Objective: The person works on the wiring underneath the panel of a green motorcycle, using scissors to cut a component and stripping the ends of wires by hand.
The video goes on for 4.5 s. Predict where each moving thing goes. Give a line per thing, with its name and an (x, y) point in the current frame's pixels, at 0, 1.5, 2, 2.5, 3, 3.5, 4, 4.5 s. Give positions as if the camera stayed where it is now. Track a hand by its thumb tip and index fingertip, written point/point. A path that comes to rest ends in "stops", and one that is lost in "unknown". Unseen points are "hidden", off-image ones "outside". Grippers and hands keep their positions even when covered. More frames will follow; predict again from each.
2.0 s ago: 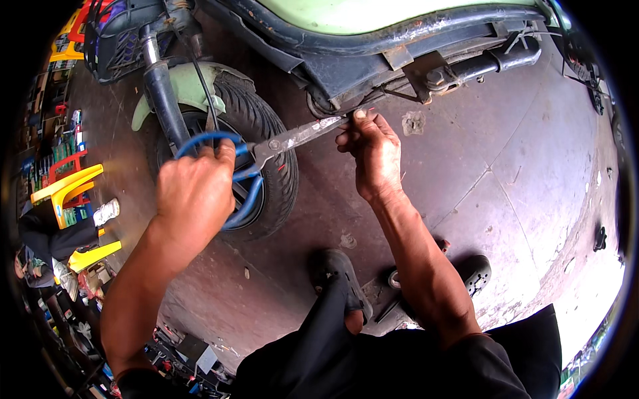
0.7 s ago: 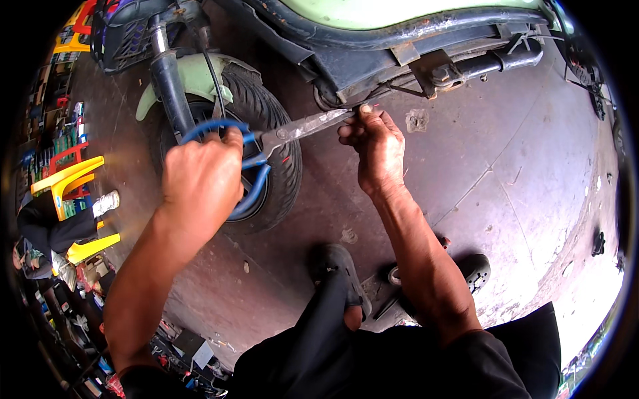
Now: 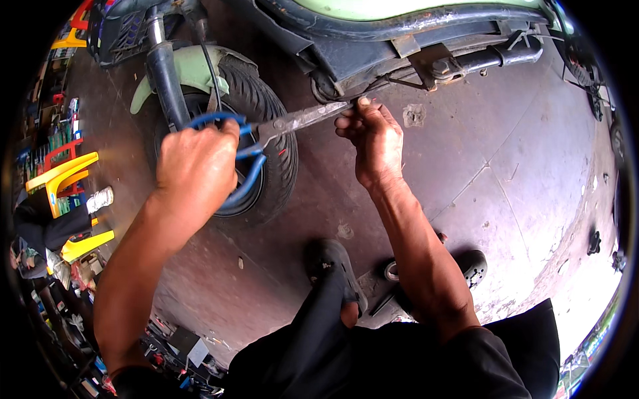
blue-handled scissors: (268, 131) (284, 191) (294, 214) (297, 215) (259, 178) (268, 140) (253, 172) (264, 169)
left hand: (221, 161)/(227, 137) (272, 227)/(266, 202) (291, 244)/(287, 231) (299, 246)/(296, 227) (240, 216)/(230, 176) (219, 175)/(229, 122) (237, 210)/(227, 174) (238, 202)/(234, 159)
right hand: (364, 102)/(356, 107) (338, 114)/(348, 116) (346, 111)/(350, 118) (369, 109)/(363, 112) (364, 102)/(351, 106) (370, 100)/(351, 104) (345, 110)/(344, 112) (348, 116)/(342, 112)

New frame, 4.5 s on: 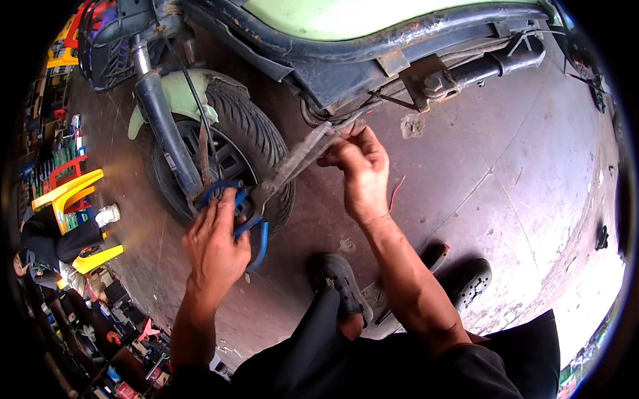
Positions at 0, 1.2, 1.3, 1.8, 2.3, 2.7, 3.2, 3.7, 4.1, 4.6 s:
blue-handled scissors: (263, 193) (289, 141) (288, 141) (283, 146) (289, 145) (289, 142) (294, 136) stops
left hand: (239, 225)/(231, 185) (237, 163)/(248, 115) (237, 164)/(248, 116) (233, 176)/(242, 126) (240, 173)/(249, 126) (243, 167)/(251, 122) (247, 148)/(255, 119) (241, 157)/(248, 117) (247, 146)/(252, 115) (248, 143)/(250, 118)
right hand: (343, 135)/(337, 131) (377, 111)/(345, 108) (381, 111)/(347, 108) (383, 114)/(349, 113) (379, 112)/(351, 116) (379, 114)/(350, 117) (384, 113)/(345, 114) stops

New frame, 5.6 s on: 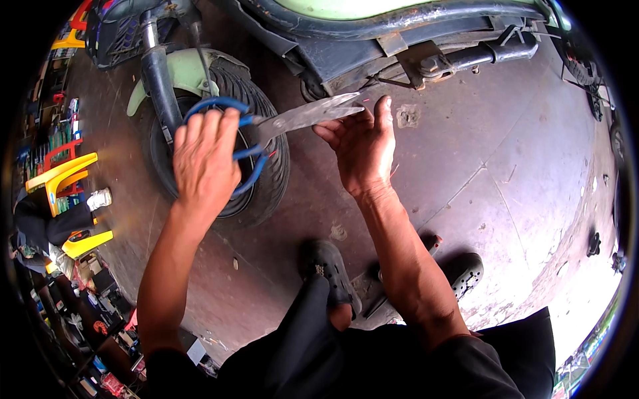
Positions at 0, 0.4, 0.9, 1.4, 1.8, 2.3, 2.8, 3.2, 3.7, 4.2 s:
blue-handled scissors: (272, 127) (237, 160) (239, 161) (230, 170) (245, 150) (251, 145) (243, 176) (300, 232) (320, 209) (320, 209)
thin electrical wire bundle: (344, 108) (340, 107) (339, 107) (338, 107) (340, 106) (342, 103) (338, 105) (338, 105) (346, 106) (327, 104)
left hand: (225, 148)/(234, 110) (201, 190)/(203, 145) (200, 194)/(203, 147) (203, 203)/(200, 161) (204, 183)/(210, 137) (207, 177)/(214, 133) (217, 216)/(209, 185) (293, 258)/(286, 235) (323, 191)/(321, 175) (319, 115)/(322, 103)
right hand: (388, 98)/(349, 110) (358, 108)/(342, 108) (326, 110)/(332, 120) (339, 109)/(330, 115) (353, 101)/(338, 108) (354, 103)/(340, 108) (342, 103)/(330, 111) (345, 107)/(335, 117) (345, 115)/(347, 115) (330, 102)/(337, 100)

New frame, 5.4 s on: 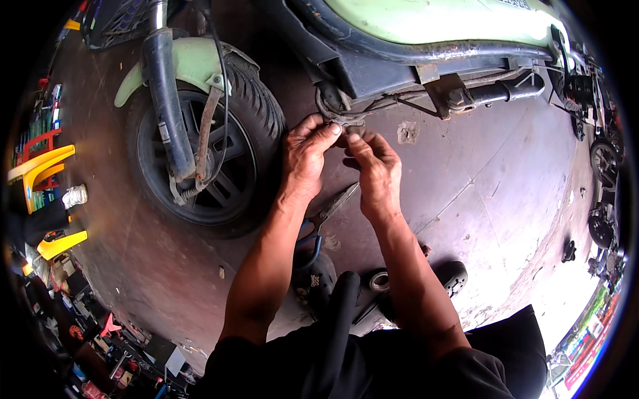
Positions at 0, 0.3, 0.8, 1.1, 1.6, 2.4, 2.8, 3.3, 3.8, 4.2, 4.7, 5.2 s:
blue-handled scissors: (318, 218) (318, 218) (318, 218) (318, 218) (318, 218) (318, 218) (318, 218) (318, 218) (318, 218) (312, 224) (288, 249) (264, 189)
left hand: (335, 126)/(339, 126) (330, 127)/(336, 128) (328, 127)/(335, 127) (326, 135)/(327, 122) (329, 120)/(335, 112) (329, 115)/(333, 110) (331, 117)/(331, 111) (329, 121)/(330, 113) (330, 113)/(328, 109) (295, 241)/(296, 222) (281, 275)/(272, 259) (234, 231)/(232, 185)
right hand: (355, 134)/(349, 135) (345, 129)/(340, 136) (344, 130)/(338, 134) (342, 132)/(339, 135) (337, 130)/(337, 138) (336, 129)/(333, 139) (334, 129)/(334, 135) (332, 131)/(333, 138) (332, 129)/(334, 138) (344, 129)/(334, 132) (331, 129)/(334, 134) (338, 129)/(334, 130)

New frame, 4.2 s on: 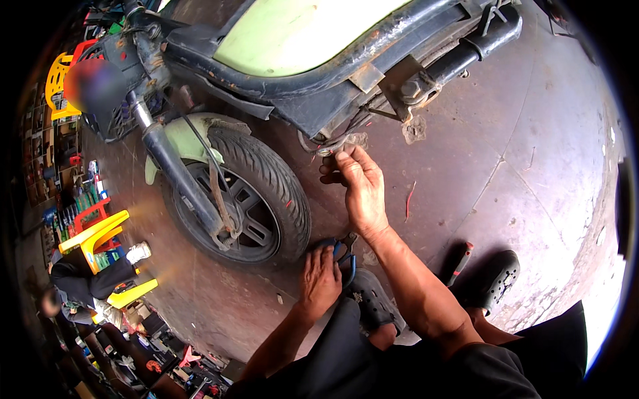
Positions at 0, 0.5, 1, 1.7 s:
blue-handled scissors: (347, 244) (332, 270) (283, 228) (284, 219)
left hand: (335, 263)/(332, 245) (328, 295)/(318, 282) (266, 268)/(255, 231) (267, 257)/(258, 226)

